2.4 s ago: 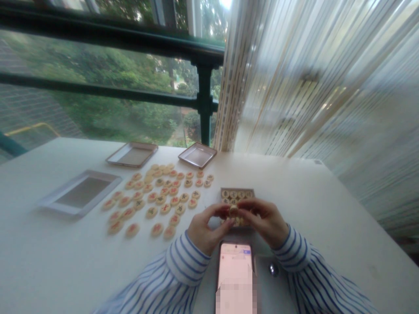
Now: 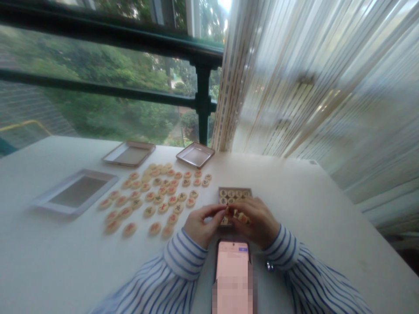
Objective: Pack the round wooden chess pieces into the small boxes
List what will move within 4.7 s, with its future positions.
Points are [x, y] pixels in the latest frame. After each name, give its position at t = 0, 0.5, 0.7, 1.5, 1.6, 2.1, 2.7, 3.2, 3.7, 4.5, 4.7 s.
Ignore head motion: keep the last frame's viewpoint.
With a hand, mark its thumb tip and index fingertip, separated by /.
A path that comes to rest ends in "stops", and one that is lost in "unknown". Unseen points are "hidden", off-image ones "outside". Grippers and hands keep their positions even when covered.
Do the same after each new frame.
right hand: [232, 220]/[227, 210] [236, 217]/[235, 211] [234, 220]/[234, 213] [233, 221]/[234, 219] [233, 221]/[235, 219] [234, 223]/[236, 221] [235, 223]/[234, 219] [235, 222]/[235, 220] [234, 223]/[235, 220] [256, 200]/[254, 197] [254, 202]/[249, 199]

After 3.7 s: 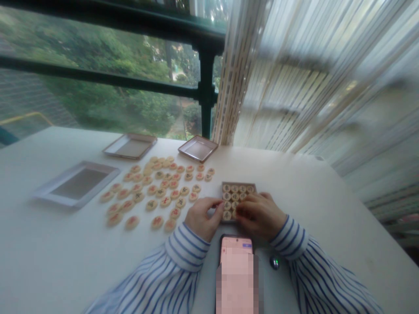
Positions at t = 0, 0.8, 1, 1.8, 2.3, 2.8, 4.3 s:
left hand: [222, 206]/[224, 204] [222, 210]/[224, 201] [222, 211]/[224, 202] [221, 210]/[224, 203] [218, 208]/[220, 205] [185, 221]/[187, 215] [116, 224]/[116, 215]
right hand: [239, 218]/[239, 216] [260, 196]/[258, 192] [258, 197]/[253, 195] [258, 197]/[255, 193] [253, 196]/[251, 195] [225, 205]/[223, 207] [139, 218]/[142, 216]

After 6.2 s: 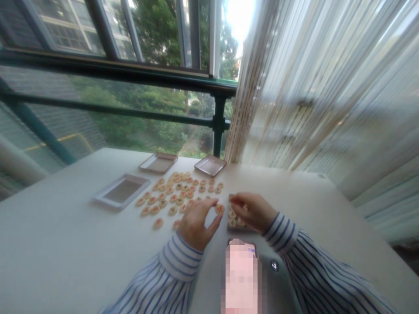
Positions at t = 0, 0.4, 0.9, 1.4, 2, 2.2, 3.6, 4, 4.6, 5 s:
round wooden chess piece: [219, 209] [231, 204] [233, 205] [232, 205] [232, 206] [232, 207] [232, 212] [232, 219] hidden hidden
left hand: [218, 215]/[218, 202] [229, 209]/[229, 196] [232, 211]/[231, 199] [231, 211]/[231, 199] [227, 208]/[230, 204] [228, 207]/[229, 205] [229, 209]/[229, 209] [226, 206]/[225, 206] stops
right hand: [234, 208]/[230, 204] [240, 207]/[235, 208] [240, 204]/[235, 203] [236, 205]/[232, 204] [235, 205]/[232, 205] [235, 206]/[231, 205] [233, 214]/[232, 211] [234, 220]/[236, 219] [233, 221]/[236, 221] [234, 222]/[236, 224]

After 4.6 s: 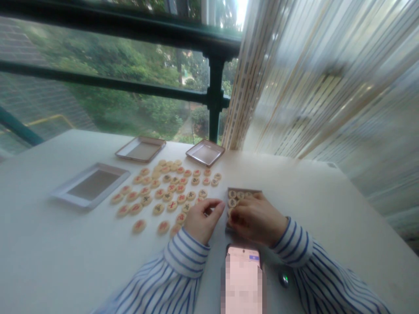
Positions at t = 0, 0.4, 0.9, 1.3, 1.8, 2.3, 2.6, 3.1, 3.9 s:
left hand: [223, 206]/[223, 205] [223, 206]/[222, 206] [224, 205]/[223, 205] [224, 206]/[224, 206] [224, 206]/[224, 206] [224, 206]/[223, 206] [227, 209]/[226, 206] [227, 215]/[225, 206] [226, 217]/[228, 206]
right hand: [233, 224]/[236, 222] [234, 224]/[236, 225] [233, 225]/[236, 223] [233, 224]/[236, 223] [233, 224]/[237, 222] [233, 223]/[237, 222] [247, 211]/[247, 206] [266, 195]/[266, 194] [264, 198]/[263, 199]

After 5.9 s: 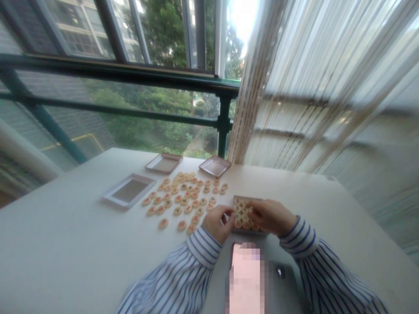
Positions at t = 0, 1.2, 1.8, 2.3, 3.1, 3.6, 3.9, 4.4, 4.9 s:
round wooden chess piece: [163, 224] [163, 224] [164, 226] [164, 225] [171, 223] [189, 223] [205, 220] [225, 217] [240, 210]
left hand: [234, 216]/[234, 214] [164, 226]/[165, 220] [165, 229]/[164, 219] [166, 228]/[166, 219] [172, 230]/[172, 218] [189, 229]/[188, 216] [205, 226]/[205, 213] [224, 222]/[225, 209] [241, 215]/[241, 203]
right hand: [251, 213]/[248, 212] [207, 233]/[203, 229] [182, 226]/[182, 223] [179, 227]/[178, 223] [191, 222]/[191, 219] [209, 221]/[206, 215] [223, 220]/[220, 215] [244, 218]/[240, 216] [256, 212]/[250, 207]

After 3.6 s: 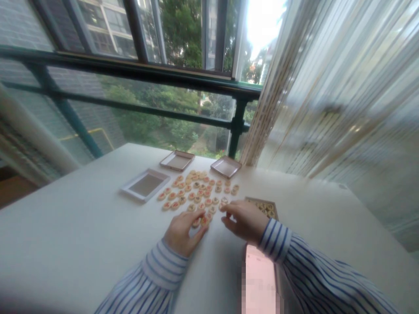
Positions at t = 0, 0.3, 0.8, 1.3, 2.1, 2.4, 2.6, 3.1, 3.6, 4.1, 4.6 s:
round wooden chess piece: [204, 220] [220, 219] [240, 217] [254, 211] [252, 207] [253, 207] [253, 208] [257, 210] stops
left hand: [204, 226]/[204, 213] [221, 224]/[221, 211] [239, 222]/[240, 209] [255, 216]/[256, 204] [252, 213]/[252, 202] [252, 215]/[253, 203] [253, 214]/[254, 203] [256, 217]/[258, 205] [256, 213]/[255, 208] [255, 210]/[253, 209] [255, 209]/[256, 207]
right hand: [225, 219]/[220, 214] [238, 220]/[234, 215] [260, 219]/[255, 217] [271, 214]/[265, 209] [270, 207]/[264, 203] [265, 210]/[259, 207] [264, 209]/[258, 207] [262, 211]/[255, 208] [263, 210]/[257, 208] [260, 218]/[256, 210] [262, 218]/[257, 209]

